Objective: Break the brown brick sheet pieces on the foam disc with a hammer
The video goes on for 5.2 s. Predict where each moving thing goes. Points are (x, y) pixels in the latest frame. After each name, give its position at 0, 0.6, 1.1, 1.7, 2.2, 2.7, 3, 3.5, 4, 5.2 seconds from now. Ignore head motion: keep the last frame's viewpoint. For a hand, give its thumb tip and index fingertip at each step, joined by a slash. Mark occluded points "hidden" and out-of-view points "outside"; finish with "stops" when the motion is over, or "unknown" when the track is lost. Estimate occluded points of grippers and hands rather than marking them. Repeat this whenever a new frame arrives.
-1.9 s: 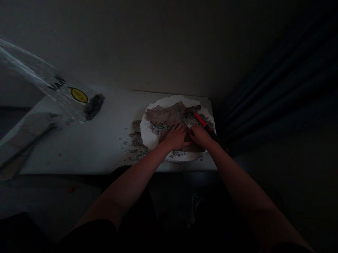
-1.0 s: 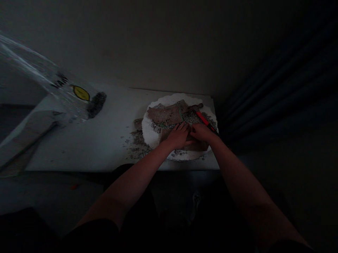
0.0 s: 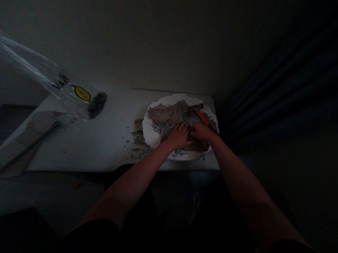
left hand: (194, 142)/(191, 128) (194, 142)/(192, 128) (194, 142)/(192, 128) (192, 136)/(192, 134) (195, 139)/(195, 134) stops
right hand: (191, 133)/(192, 133) (191, 133)/(192, 133) (191, 133)/(192, 134) (198, 145)/(197, 136) (201, 139)/(200, 136) (199, 133)/(198, 133) (198, 133)/(198, 133) (198, 131)/(198, 132) (198, 133)/(198, 133) (198, 133)/(197, 130)

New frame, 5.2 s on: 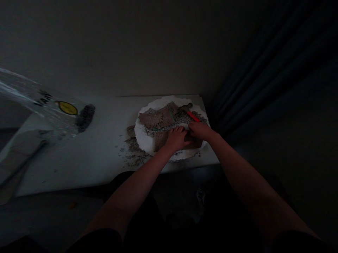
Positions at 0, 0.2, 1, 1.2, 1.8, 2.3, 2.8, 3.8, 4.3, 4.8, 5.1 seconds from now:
left hand: (192, 142)/(187, 134) (192, 142)/(187, 134) (177, 139)/(177, 141) (153, 162)/(152, 163) (137, 145)/(135, 143) (178, 144)/(177, 135) (183, 145)/(181, 136) stops
right hand: (190, 132)/(189, 129) (191, 131)/(190, 130) (177, 135)/(179, 135) (178, 133)/(179, 131) (191, 130)/(190, 130) (190, 131)/(190, 132) (190, 133)/(190, 133) (190, 129)/(189, 130) (187, 132)/(186, 132) (185, 132)/(184, 131) (184, 132)/(185, 132)

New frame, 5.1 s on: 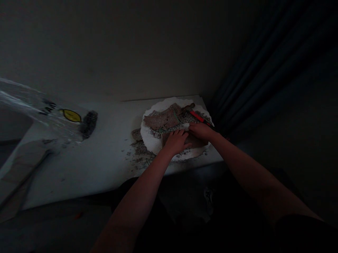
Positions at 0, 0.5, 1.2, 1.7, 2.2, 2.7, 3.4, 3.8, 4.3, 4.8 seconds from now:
left hand: (190, 144)/(188, 136) (190, 145)/(188, 138) (195, 151)/(189, 136) (193, 150)/(189, 135) (193, 150)/(189, 137) (193, 150)/(188, 137) (193, 150)/(189, 136) (187, 136)/(187, 133) (151, 161)/(146, 164) (151, 142)/(149, 141)

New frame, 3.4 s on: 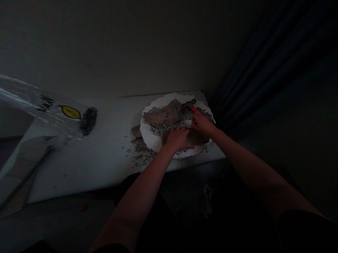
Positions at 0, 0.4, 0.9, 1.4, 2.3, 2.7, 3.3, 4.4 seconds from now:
left hand: (193, 148)/(189, 134) (187, 134)/(187, 130) (151, 158)/(146, 162) (150, 139)/(148, 138) (191, 146)/(188, 138) (190, 146)/(189, 138) (190, 143)/(187, 135) unknown
right hand: (192, 124)/(190, 124) (187, 129)/(188, 130) (192, 126)/(191, 127) (192, 129)/(192, 129) (192, 127)/(191, 127) (193, 127)/(192, 126) (193, 123)/(195, 123) (193, 128)/(194, 129)

